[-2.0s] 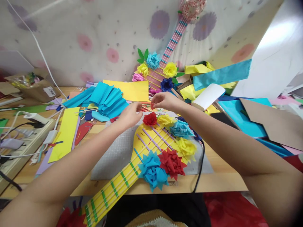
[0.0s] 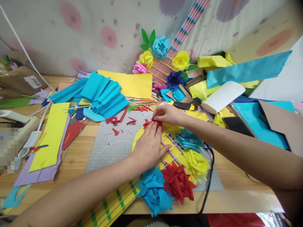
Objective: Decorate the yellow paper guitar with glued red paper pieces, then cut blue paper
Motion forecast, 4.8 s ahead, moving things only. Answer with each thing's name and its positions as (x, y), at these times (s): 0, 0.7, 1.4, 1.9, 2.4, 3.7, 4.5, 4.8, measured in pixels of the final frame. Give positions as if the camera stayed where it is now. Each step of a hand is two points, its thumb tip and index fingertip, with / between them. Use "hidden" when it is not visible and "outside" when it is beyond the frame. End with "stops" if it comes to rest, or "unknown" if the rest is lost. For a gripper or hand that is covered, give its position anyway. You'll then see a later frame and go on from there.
yellow paper guitar with flowers: (148, 165) (148, 165) (148, 165) (148, 165) (148, 165) (147, 161) (135, 147) (132, 153)
white-handled scissors: hidden hidden hidden hidden hidden hidden (186, 133) (182, 138)
left hand: (172, 144)/(161, 127) (170, 145)/(162, 127) (152, 129)/(152, 120) (151, 121)/(155, 117) (143, 114)/(144, 111) (146, 152)/(133, 142) (130, 134)/(125, 127) (130, 138)/(127, 131)
right hand: (154, 119)/(153, 119) (157, 116)/(150, 119) (163, 111)/(158, 110) (228, 110)/(228, 106) (229, 127)/(226, 124) (217, 126)/(211, 130) (224, 126)/(219, 123) (188, 136)/(184, 132)

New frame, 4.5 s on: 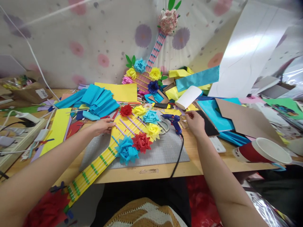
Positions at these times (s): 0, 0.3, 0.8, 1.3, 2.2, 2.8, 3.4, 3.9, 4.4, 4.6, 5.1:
yellow paper guitar with flowers: (123, 134) (120, 138) (119, 141) (123, 138) stops
white-handled scissors: (163, 125) (161, 129) (162, 125) (157, 105) (149, 108) (149, 109) (152, 108) (156, 108) (154, 109) stops
left hand: (119, 125)/(116, 122) (119, 127)/(117, 124) (117, 131)/(116, 128) (121, 124)/(119, 122) (126, 105)/(126, 108) (130, 112)/(128, 109) (131, 99)/(130, 101) (136, 113)/(135, 112) (137, 110)/(137, 109) (138, 112)/(137, 113) unknown
right hand: (186, 115)/(184, 114) (162, 125)/(161, 123) (161, 125)/(162, 126) (156, 109)/(161, 105) (151, 113)/(157, 111) (150, 115)/(157, 111) (152, 110)/(160, 112) (157, 111)/(163, 112) (155, 112)/(161, 112) stops

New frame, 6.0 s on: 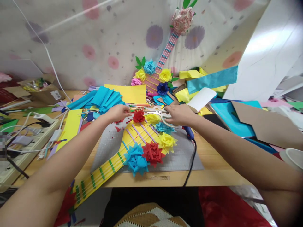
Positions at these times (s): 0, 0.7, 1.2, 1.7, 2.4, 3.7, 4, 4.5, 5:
white-handled scissors: (160, 113) (157, 109) (158, 111) (160, 110) (160, 112) (156, 107) (159, 108) (160, 110) (159, 112)
left hand: (133, 115)/(129, 116) (122, 99)/(123, 103) (142, 117)/(139, 118) (143, 114)/(139, 116) (138, 116)/(134, 113) (147, 106)/(145, 110) (138, 112)/(135, 115) (138, 117)/(136, 119) (138, 120)/(136, 120)
right hand: (164, 119)/(168, 113) (159, 115)/(165, 110) (161, 115)/(168, 111) (163, 114)/(169, 110) (162, 117)/(167, 112) (158, 112)/(160, 104) (162, 111)/(164, 105) (162, 114)/(168, 111) (163, 117)/(168, 113)

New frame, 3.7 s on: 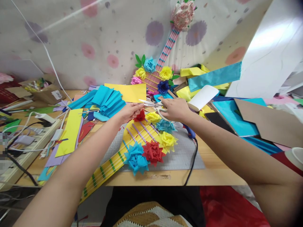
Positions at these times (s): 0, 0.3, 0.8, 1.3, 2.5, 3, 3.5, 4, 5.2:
white-handled scissors: (156, 106) (159, 107) (160, 109) (160, 111) (159, 113) (160, 113) (159, 113) (160, 113) (154, 116)
left hand: (146, 105)/(145, 109) (138, 111)/(136, 114) (138, 116)/(136, 118) (138, 119)/(136, 119) (139, 122)/(137, 116) (137, 112)/(135, 114) (138, 116)/(135, 114) (136, 120)/(136, 119) (131, 108)/(128, 109)
right hand: (158, 111)/(160, 103) (162, 110)/(165, 103) (163, 113)/(168, 109) (164, 116)/(168, 112) (163, 118)/(168, 115) (164, 118)/(169, 115) (163, 119)/(168, 115) (163, 118)/(168, 115) (159, 120)/(164, 115)

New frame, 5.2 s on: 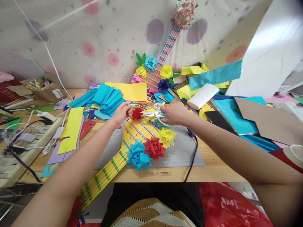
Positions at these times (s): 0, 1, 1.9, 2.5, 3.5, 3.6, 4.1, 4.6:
white-handled scissors: (154, 114) (148, 111) (155, 110) (153, 114) (152, 114) (152, 115) (154, 113) (155, 113)
left hand: (131, 106)/(129, 107) (123, 105)/(120, 106) (133, 120)/(134, 119) (129, 115)/(127, 115) (130, 108)/(128, 110) (130, 107)/(127, 110) (133, 117)/(132, 117) (134, 119)/(134, 118)
right hand: (160, 118)/(164, 113) (152, 115)/(157, 113) (158, 114)/(163, 112) (156, 119)/(161, 114) (156, 119)/(160, 113) (156, 119)/(160, 113) (157, 117)/(162, 114) (157, 117)/(164, 114)

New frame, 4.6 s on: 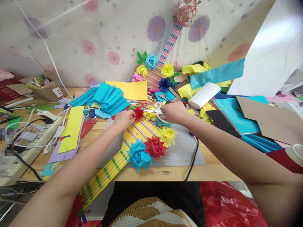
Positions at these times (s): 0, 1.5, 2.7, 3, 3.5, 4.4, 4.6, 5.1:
white-handled scissors: (156, 112) (180, 109) (193, 110) (194, 110) (185, 112) (176, 117) (171, 119) (164, 112)
left hand: (135, 118)/(135, 117) (129, 119)/(125, 117) (152, 123)/(151, 124) (146, 114)/(146, 116) (143, 122)/(145, 120) (142, 113)/(142, 113) (138, 110)/(137, 110) (136, 106)/(133, 106)
right hand: (158, 116)/(165, 113) (178, 112)/(184, 115) (192, 117)/(198, 118) (193, 117)/(199, 118) (185, 117)/(192, 117) (174, 120)/(181, 115) (173, 123)/(177, 116) (168, 117)/(173, 115)

